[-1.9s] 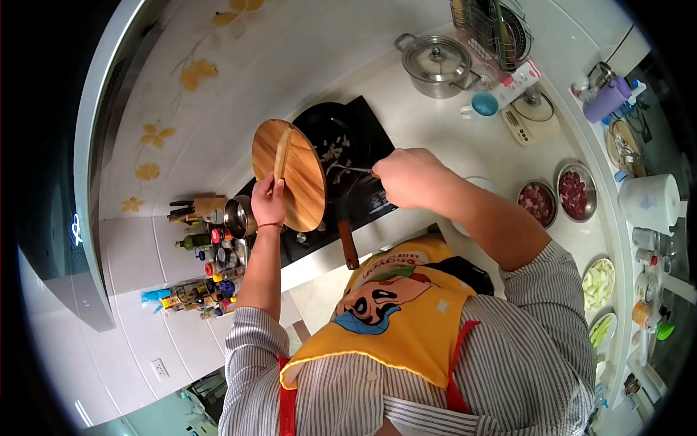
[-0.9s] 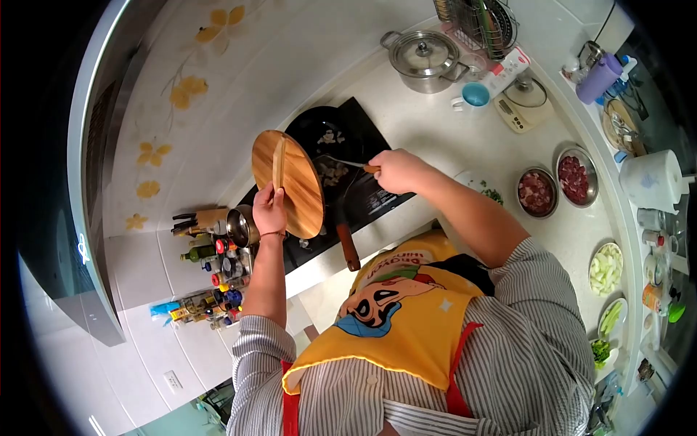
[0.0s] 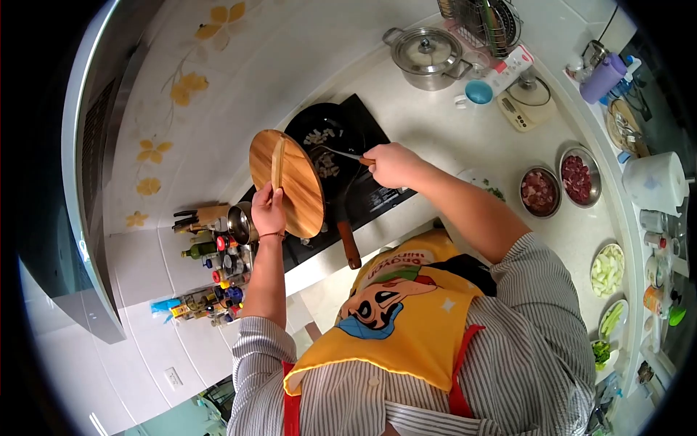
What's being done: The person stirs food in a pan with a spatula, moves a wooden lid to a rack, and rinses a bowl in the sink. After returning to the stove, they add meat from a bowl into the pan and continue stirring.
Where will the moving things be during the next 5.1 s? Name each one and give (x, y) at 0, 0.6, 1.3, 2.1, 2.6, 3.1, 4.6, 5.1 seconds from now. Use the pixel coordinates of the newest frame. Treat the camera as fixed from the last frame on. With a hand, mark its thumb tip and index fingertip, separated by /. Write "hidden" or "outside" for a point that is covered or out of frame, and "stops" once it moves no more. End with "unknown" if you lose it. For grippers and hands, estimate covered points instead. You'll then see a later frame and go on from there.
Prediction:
metal spatula with wooden handle: (348, 155) (359, 136) (332, 163) (336, 168) (348, 150) (349, 163) (351, 169) (347, 159)
right hand: (373, 167)/(370, 161) (385, 163)/(381, 152) (364, 186)/(355, 173) (374, 184)/(369, 177) (380, 171)/(377, 166) (391, 182)/(394, 183) (388, 188)/(385, 183) (370, 171)/(366, 161)

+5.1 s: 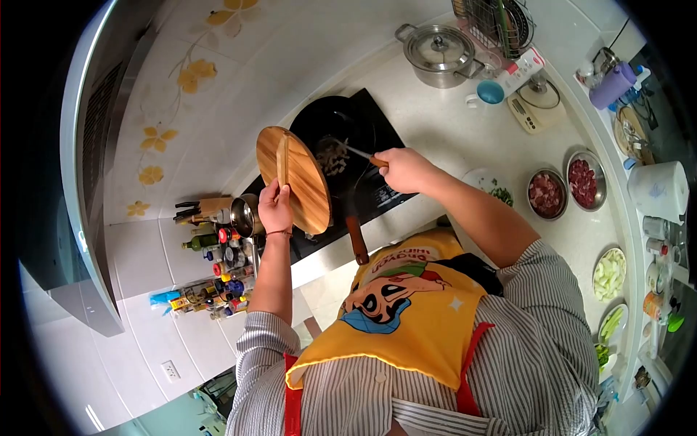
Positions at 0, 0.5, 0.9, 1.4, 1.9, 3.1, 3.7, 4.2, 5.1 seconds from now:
right hand: (384, 166)/(379, 156) (399, 179)/(395, 175) (378, 171)/(371, 160) (397, 171)/(398, 167) (405, 171)/(401, 168) (405, 175)/(397, 168) (378, 163)/(377, 157) (396, 171)/(389, 167) (387, 166)/(381, 156)

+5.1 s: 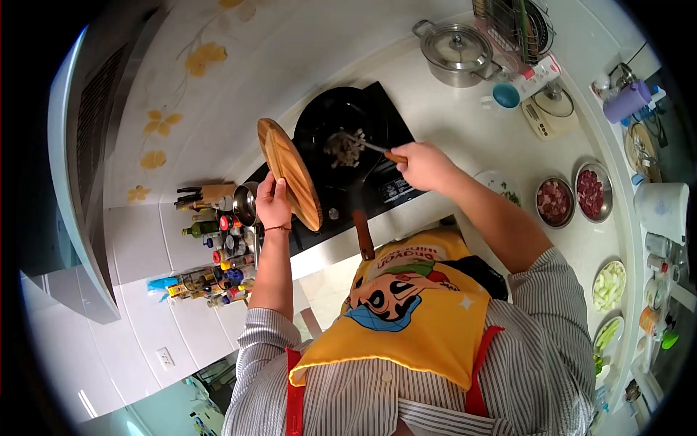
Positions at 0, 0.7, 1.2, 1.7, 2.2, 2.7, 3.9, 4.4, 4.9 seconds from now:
metal spatula with wooden handle: (374, 146) (366, 137) (388, 158) (381, 128) (363, 159) (371, 146) (377, 119) (370, 151) (389, 141)
right hand: (402, 164)/(396, 153) (391, 160)/(387, 148) (426, 171)/(426, 172) (409, 156)/(405, 146) (394, 175)/(388, 164) (408, 170)/(400, 161) (405, 146)/(401, 134) (400, 170)/(395, 159) (432, 165)/(431, 166)

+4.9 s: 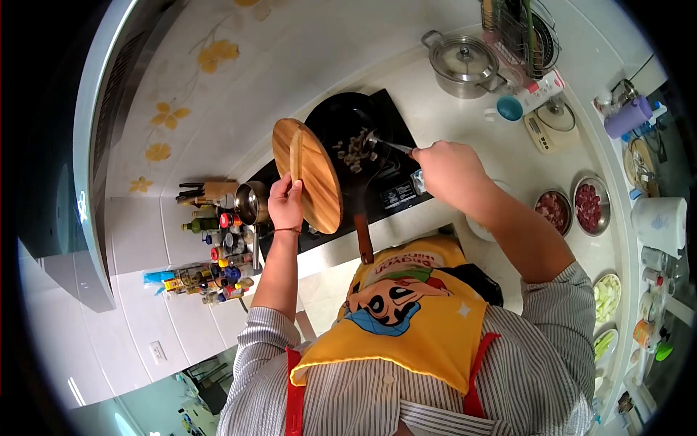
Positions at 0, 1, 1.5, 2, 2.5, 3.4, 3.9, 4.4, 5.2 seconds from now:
round wooden lid: (307, 174) (263, 183) (238, 213) (242, 224) (240, 235) (237, 257) (241, 261) (255, 192) (295, 150)
metal spatula with wooden handle: (394, 146) (327, 198) (323, 171) (330, 165) (319, 189) (338, 172) (334, 180) (338, 166) (365, 159)
left hand: (298, 182)/(293, 172) (260, 188)/(259, 175) (227, 215)/(234, 197) (229, 227)/(241, 205) (227, 238)/(237, 216) (227, 261)/(232, 240) (232, 265)/(236, 246) (246, 201)/(240, 191) (287, 149)/(286, 140)
right hand: (435, 172)/(433, 172) (360, 220)/(360, 212) (348, 190)/(357, 175) (360, 183)/(357, 172) (357, 207)/(354, 187) (374, 185)/(370, 170) (367, 192)/(364, 177) (374, 180)/(368, 167) (393, 189)/(391, 179)

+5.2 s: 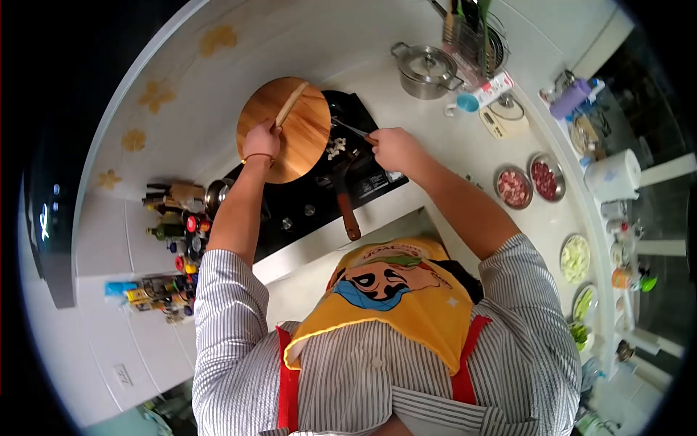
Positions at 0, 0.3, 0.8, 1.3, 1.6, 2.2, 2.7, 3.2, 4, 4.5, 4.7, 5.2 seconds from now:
metal spatula with wooden handle: (355, 131) (358, 147) (363, 136) (352, 143) (360, 139) (363, 142) (348, 130) (365, 134) (360, 145) (351, 143) (369, 143) (347, 142)
left hand: (278, 127)/(276, 120) (279, 124)/(277, 119) (279, 122)/(276, 115) (277, 123)/(273, 121) (278, 124)/(273, 118) (273, 125)/(269, 120) (277, 126)/(270, 121) (272, 126)/(267, 119) (273, 130)/(267, 124) (271, 133)/(266, 127) stops
right hand: (380, 155)/(377, 149) (385, 158)/(379, 147) (393, 142)/(391, 140) (378, 149)/(370, 142) (388, 148)/(388, 148) (390, 144)/(387, 141) (371, 142)/(371, 132) (392, 142)/(391, 141) (390, 156)/(385, 154) (384, 150)/(376, 145) (403, 151)/(398, 149) (370, 151)/(371, 147)

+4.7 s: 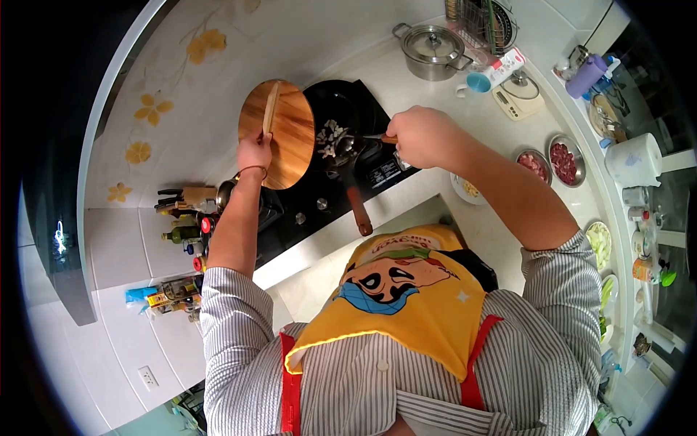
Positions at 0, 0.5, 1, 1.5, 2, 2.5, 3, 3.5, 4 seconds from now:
metal spatula with wooden handle: (369, 137) (349, 136) (369, 136) (354, 143) (363, 117) (366, 133) (347, 126) (366, 139) (348, 136)
right hand: (407, 143)/(402, 142) (375, 143)/(376, 138) (403, 150)/(400, 148) (384, 155)/(381, 148) (382, 141)/(380, 135) (401, 141)/(395, 137) (373, 142)/(375, 136) (399, 152)/(398, 149) (375, 147)/(376, 140)

